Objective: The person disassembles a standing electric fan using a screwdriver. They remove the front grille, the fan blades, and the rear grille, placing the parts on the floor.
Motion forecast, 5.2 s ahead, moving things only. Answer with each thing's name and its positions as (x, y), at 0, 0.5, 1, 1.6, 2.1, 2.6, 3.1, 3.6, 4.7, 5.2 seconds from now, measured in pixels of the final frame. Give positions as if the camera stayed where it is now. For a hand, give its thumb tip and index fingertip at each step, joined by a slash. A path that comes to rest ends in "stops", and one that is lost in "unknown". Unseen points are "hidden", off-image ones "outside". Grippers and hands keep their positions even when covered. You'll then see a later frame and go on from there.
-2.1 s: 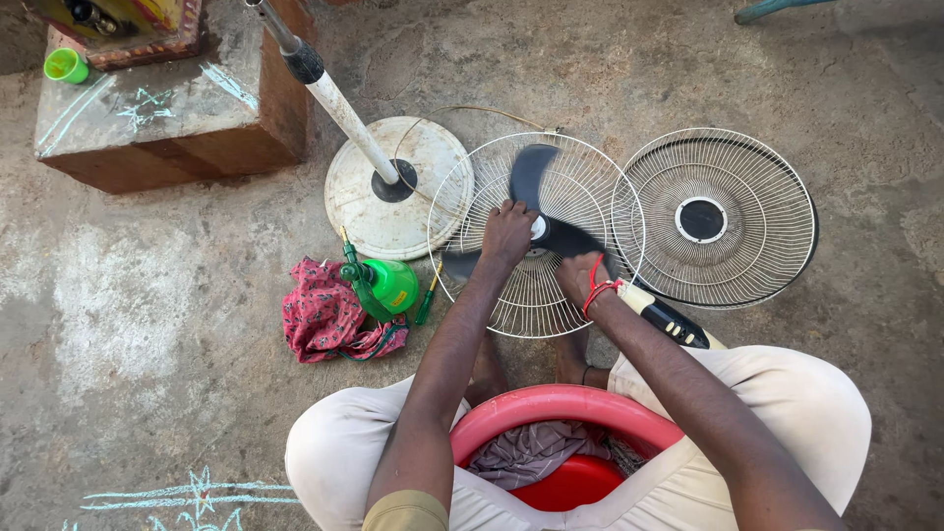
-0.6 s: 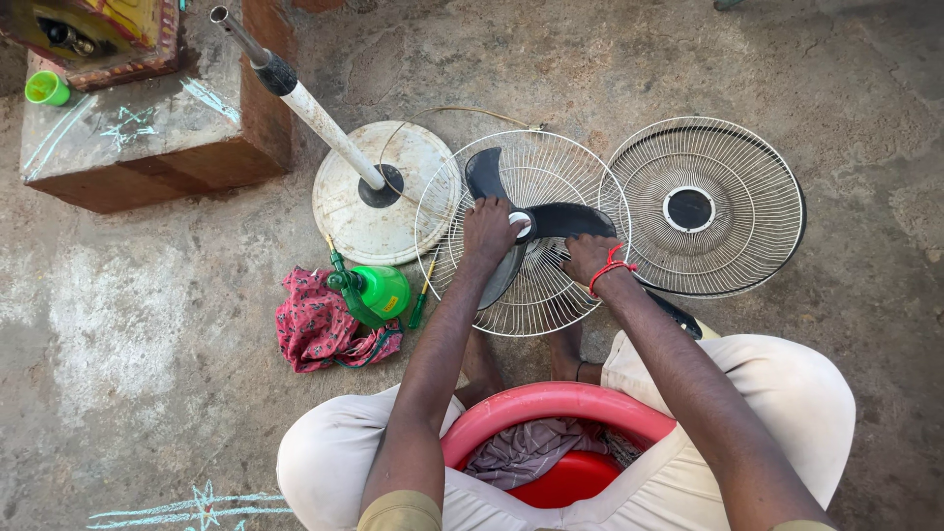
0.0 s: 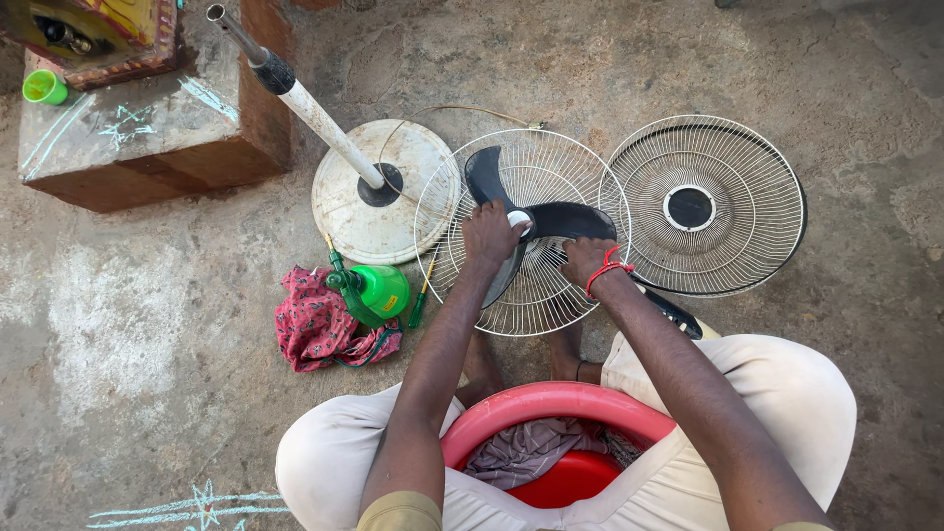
white blade cap: (519, 221) (519, 220) (520, 218) (490, 192) (562, 209) (725, 196) (690, 280) stops
black three-blade fan propeller: (521, 221) (520, 220) (523, 218) (519, 223) (530, 220) (526, 224) (520, 221) (518, 225) (526, 169) (747, 163)
left hand: (525, 226)/(499, 210) (522, 230)/(501, 209) (527, 233)/(504, 209) (495, 204)/(481, 191) (565, 227)/(554, 194) (538, 246)/(497, 206) (535, 253)/(487, 210) (513, 225)/(487, 234) (518, 183)/(493, 175) (501, 203)/(495, 189)
right hand: (561, 269)/(570, 251) (559, 272)/(568, 255) (557, 272)/(567, 253) (565, 241)/(568, 224) (562, 210)/(567, 205) (719, 202)/(733, 189) (676, 276)/(702, 251) (605, 216)/(607, 197) (540, 162)/(557, 156) (759, 166)/(781, 175)

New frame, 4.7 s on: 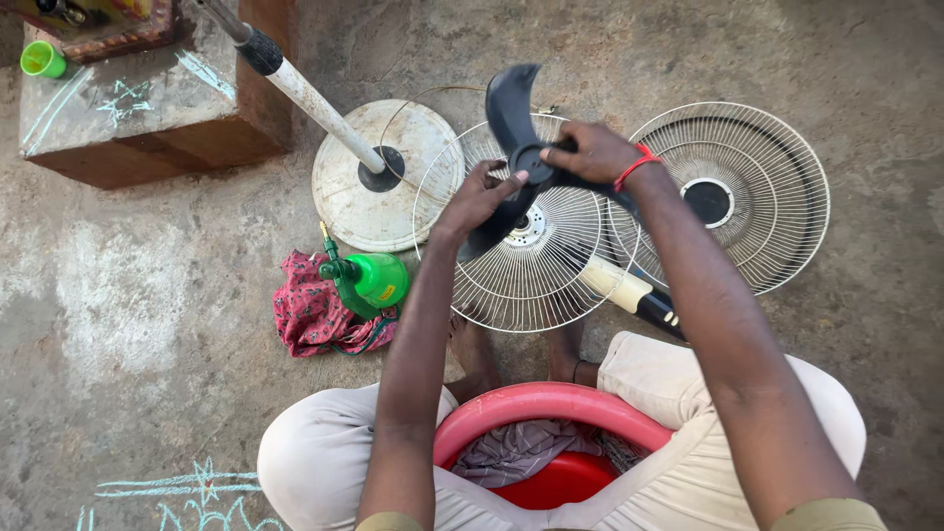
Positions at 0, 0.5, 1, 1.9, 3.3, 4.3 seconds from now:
black three-blade fan propeller: (533, 164) (774, 161) (740, 222) (731, 209) stops
left hand: (522, 179)/(497, 168) (505, 197)/(500, 182) (518, 225)/(519, 212) (501, 207)/(510, 177) (544, 235)/(503, 220) (543, 229)/(509, 225)
right hand: (546, 157)/(566, 150) (787, 165)/(811, 175) (746, 237)/(751, 252) (595, 191)/(597, 176) (547, 249)/(557, 227) (548, 248)/(554, 224)

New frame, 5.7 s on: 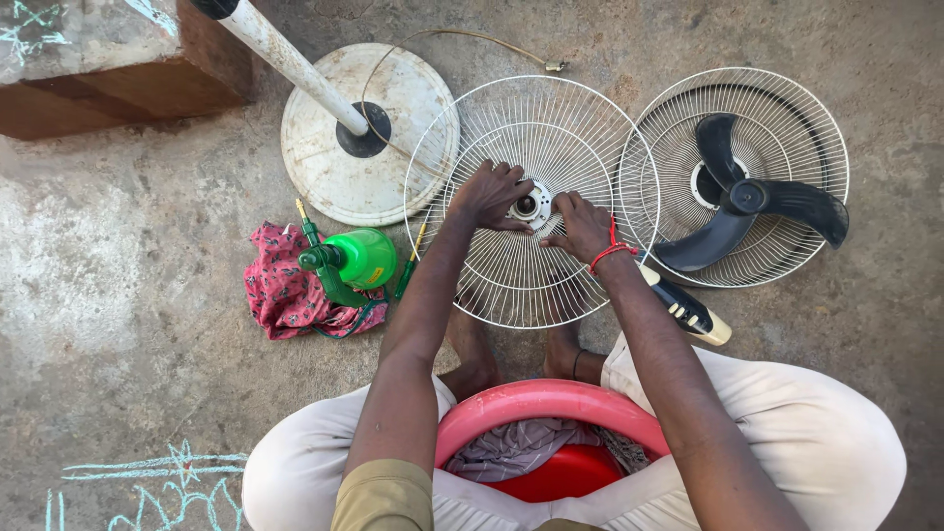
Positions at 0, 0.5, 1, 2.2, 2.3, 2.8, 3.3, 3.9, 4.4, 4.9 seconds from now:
left hand: (531, 232)/(519, 182) (539, 231)/(509, 191) (540, 231)/(509, 194) (535, 226)/(508, 192) (536, 224)/(507, 193) (538, 220)/(505, 199) (542, 207)/(504, 212) (528, 225)/(522, 190) (533, 230)/(519, 195) (543, 220)/(515, 192)

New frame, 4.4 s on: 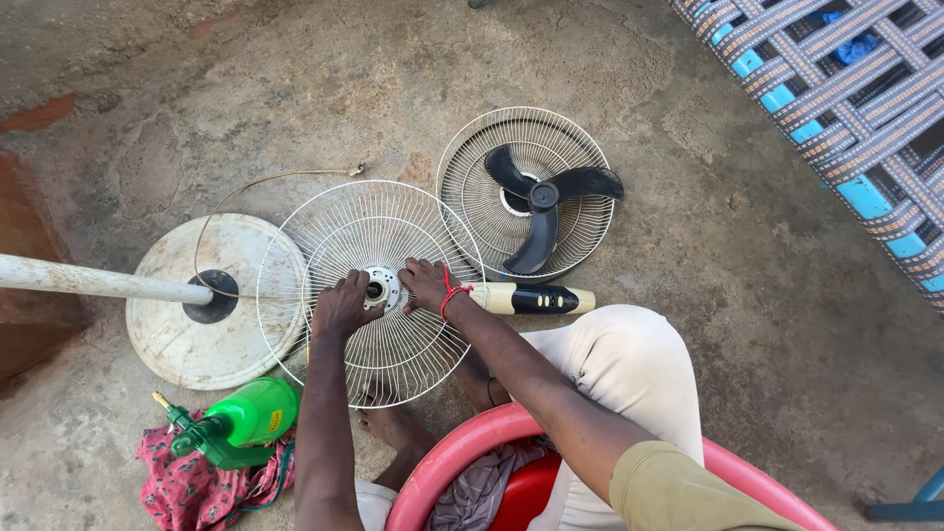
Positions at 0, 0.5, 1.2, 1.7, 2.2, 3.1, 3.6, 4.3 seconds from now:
left hand: (387, 306)/(360, 284) (392, 294)/(358, 283) (380, 304)/(368, 275) (395, 298)/(356, 293) (392, 290)/(358, 292) (397, 293)/(368, 304) (390, 296)/(347, 283) (385, 310)/(347, 294)

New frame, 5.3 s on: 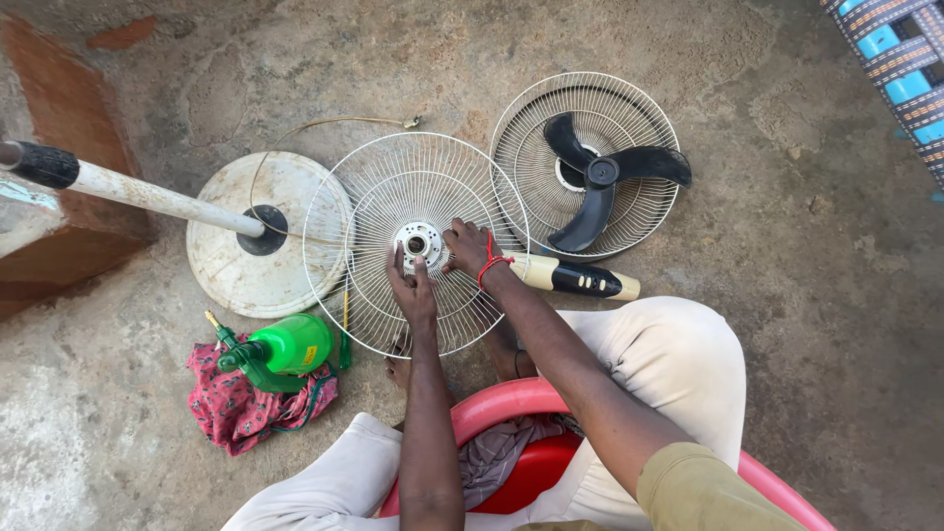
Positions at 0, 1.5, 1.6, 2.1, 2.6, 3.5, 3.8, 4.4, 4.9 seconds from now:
white plastic ring nut: (416, 245) (418, 246) (418, 246) (418, 246) (418, 246) (415, 246) (391, 224) (552, 175) hidden
left hand: (413, 265)/(390, 257) (390, 268)/(388, 263) (394, 270)/(386, 262) (381, 270)/(386, 265) (378, 273)/(391, 264) (394, 273)/(393, 270) (390, 274)/(388, 268) (344, 295)/(305, 299) (331, 299)/(335, 303)
right hand: (442, 276)/(449, 242) (444, 276)/(454, 249) (444, 277)/(452, 248) (444, 277)/(458, 253) (444, 277)/(456, 252) (412, 264)/(411, 222) (391, 242)/(391, 202) (554, 193)/(544, 159) (521, 202)/(521, 206)

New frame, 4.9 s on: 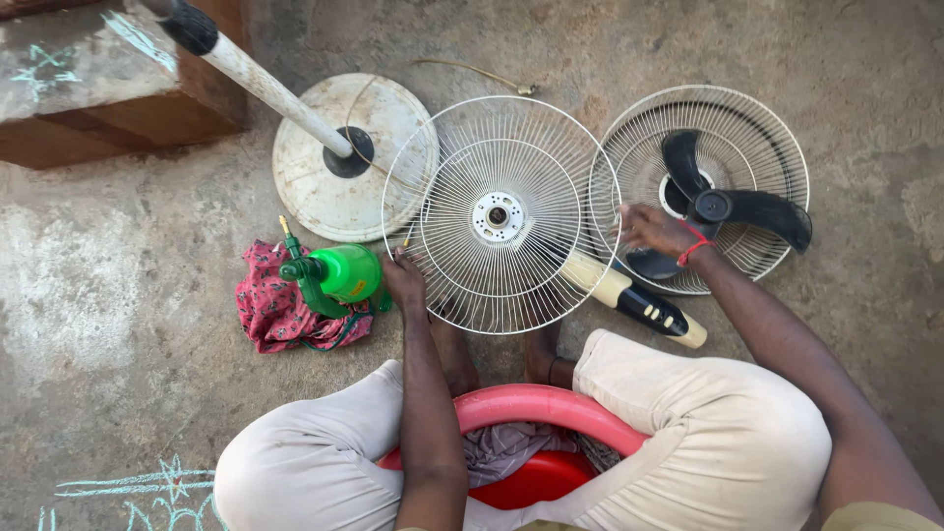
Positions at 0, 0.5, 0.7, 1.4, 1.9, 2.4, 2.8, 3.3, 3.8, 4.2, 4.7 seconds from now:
white wire rear grille: (500, 215) (504, 186) (563, 148) (737, 163) stops
cream and black fan motor with control column: (593, 277) (593, 277) (593, 277) (593, 277) (591, 287) (584, 275) (575, 270) (559, 265) (555, 261) (557, 251) (555, 252)
left hand: (398, 246)/(399, 251) (387, 226)/(391, 226) (432, 199)/(419, 186) (491, 248)/(480, 226) (516, 248)/(460, 213) (525, 243)/(452, 192) (511, 234)/(441, 174) (499, 217)/(442, 170) (503, 214)/(450, 189) (498, 220)/(466, 232) (530, 233)/(526, 228)
right hand: (625, 211)/(620, 214) (641, 205)/(632, 200) (712, 200)/(697, 194) (762, 258)/(760, 257) (677, 307)/(691, 305) (620, 324)/(633, 283) (611, 319)/(631, 282) (595, 315)/(606, 278) (570, 199)/(579, 188) (541, 216)/(561, 217) (533, 214)/(557, 232)

